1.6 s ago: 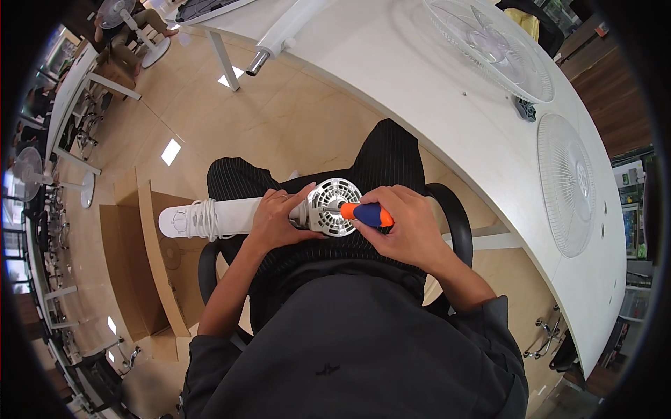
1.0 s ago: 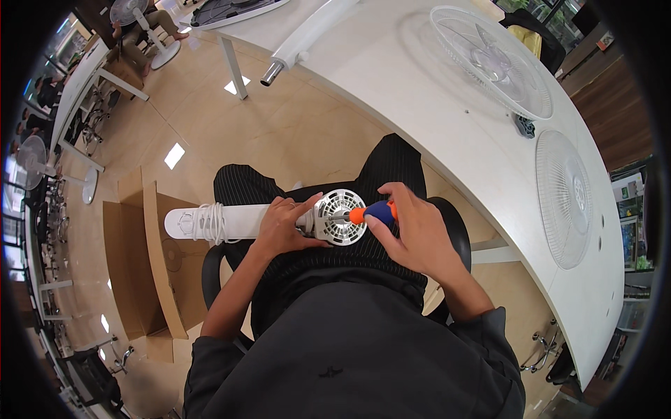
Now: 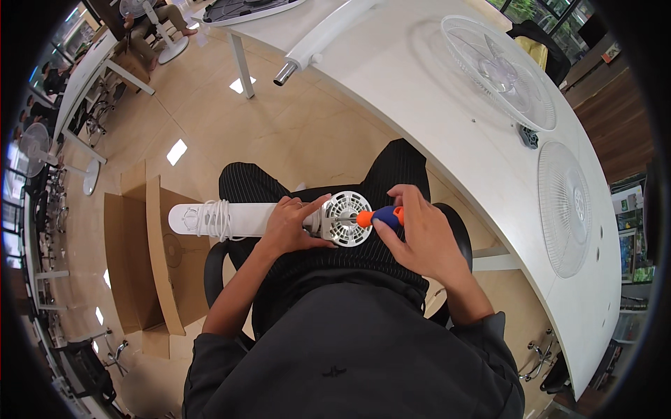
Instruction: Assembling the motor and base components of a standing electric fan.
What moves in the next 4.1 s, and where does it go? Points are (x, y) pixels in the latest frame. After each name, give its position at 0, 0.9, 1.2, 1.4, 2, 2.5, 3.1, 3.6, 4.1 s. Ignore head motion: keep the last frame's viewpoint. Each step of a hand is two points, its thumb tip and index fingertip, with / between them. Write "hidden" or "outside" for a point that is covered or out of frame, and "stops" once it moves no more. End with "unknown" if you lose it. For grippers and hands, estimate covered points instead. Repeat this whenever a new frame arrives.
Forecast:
orange and blue screwdriver: (369, 218) (367, 218) (368, 217) (370, 216) (368, 221) (364, 223) (362, 217) (362, 218) (506, 148)
right hand: (373, 221)/(394, 198) (372, 223)/(391, 198) (378, 214)/(395, 190) (380, 216)/(391, 193) (370, 217)/(386, 200) (366, 217)/(383, 200) (364, 219)/(378, 193) (369, 225)/(377, 204) (509, 157)/(494, 153)

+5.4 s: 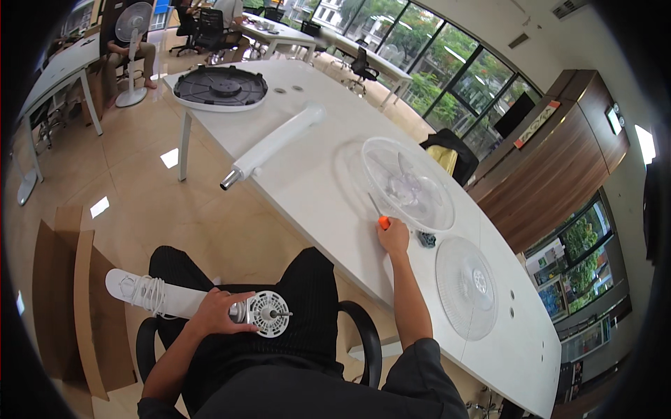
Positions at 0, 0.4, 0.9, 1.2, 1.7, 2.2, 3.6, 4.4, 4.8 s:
orange and blue screwdriver: (385, 223) (374, 231) (233, 268) (231, 276) (270, 301) (274, 308) (322, 292) (316, 303) (308, 299)
small metal screw: hidden hidden hidden hidden hidden (227, 297) (276, 278) (284, 309) hidden
left hand: (256, 332)/(251, 295) (259, 324)/(255, 293) (215, 272)/(226, 276) (216, 275)/(224, 278) (216, 281)/(216, 278) (227, 303)/(225, 295) (249, 328)/(245, 287) (246, 337)/(251, 294) (245, 337)/(251, 294)
right hand: (376, 225)/(385, 224) (359, 232)/(363, 233) (221, 275)/(227, 271) (222, 281)/(228, 275) (269, 310)/(273, 297) (272, 318)/(275, 301) (326, 304)/(330, 290) (326, 311)/(331, 296) (315, 307)/(321, 292)

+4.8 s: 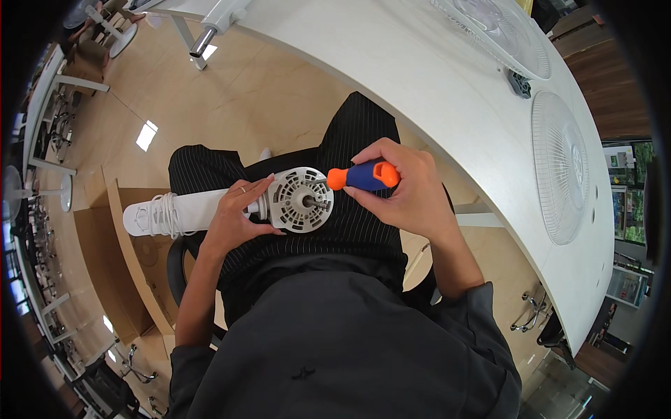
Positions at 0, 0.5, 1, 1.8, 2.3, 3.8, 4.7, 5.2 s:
orange and blue screwdriver: (343, 178) (335, 178) (323, 176) (328, 174) (328, 174) (330, 176) (326, 178) (362, 182)
left hand: (278, 234)/(274, 175) (278, 233)/(274, 175) (278, 230)/(274, 174) (280, 229)/(276, 172) (280, 229)/(276, 172) (273, 221)/(275, 172) (272, 221)/(275, 171) (280, 222)/(281, 173)
right hand: (356, 189)/(363, 164) (348, 188)/(353, 165) (335, 188)/(335, 149) (344, 177)/(354, 139) (338, 174)/(360, 141) (340, 172)/(359, 137) (335, 181)/(351, 148) (382, 160)/(391, 150)

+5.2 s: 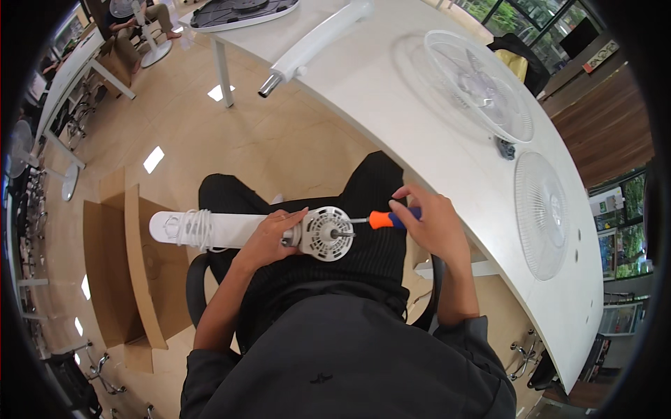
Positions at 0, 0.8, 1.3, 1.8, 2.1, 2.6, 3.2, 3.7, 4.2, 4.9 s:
white fan motor with column and wrapped cord: (253, 231) (251, 233) (249, 230) (240, 227) (234, 228) stops
orange and blue screwdriver: (381, 220) (489, 143) (491, 140) (374, 196) (276, 195) (279, 202) (303, 228) (301, 228) (300, 230) (307, 225)
left hand: (301, 253)/(309, 210) (310, 266)/(304, 213) (312, 263)/(309, 214) (302, 230)/(304, 205) (260, 196)/(276, 198) (261, 198)/(268, 201) (245, 194)/(251, 198) (244, 199)/(254, 205) (244, 199)/(254, 206) (253, 200)/(260, 204)
right hand: (397, 204)/(403, 197) (485, 147)/(492, 138) (486, 139)/(491, 144) (349, 194)/(353, 196) (270, 201)/(272, 194) (271, 208)/(268, 197) (305, 236)/(313, 223) (303, 239)/(311, 225) (301, 242)/(310, 227) (312, 238)/(316, 221)

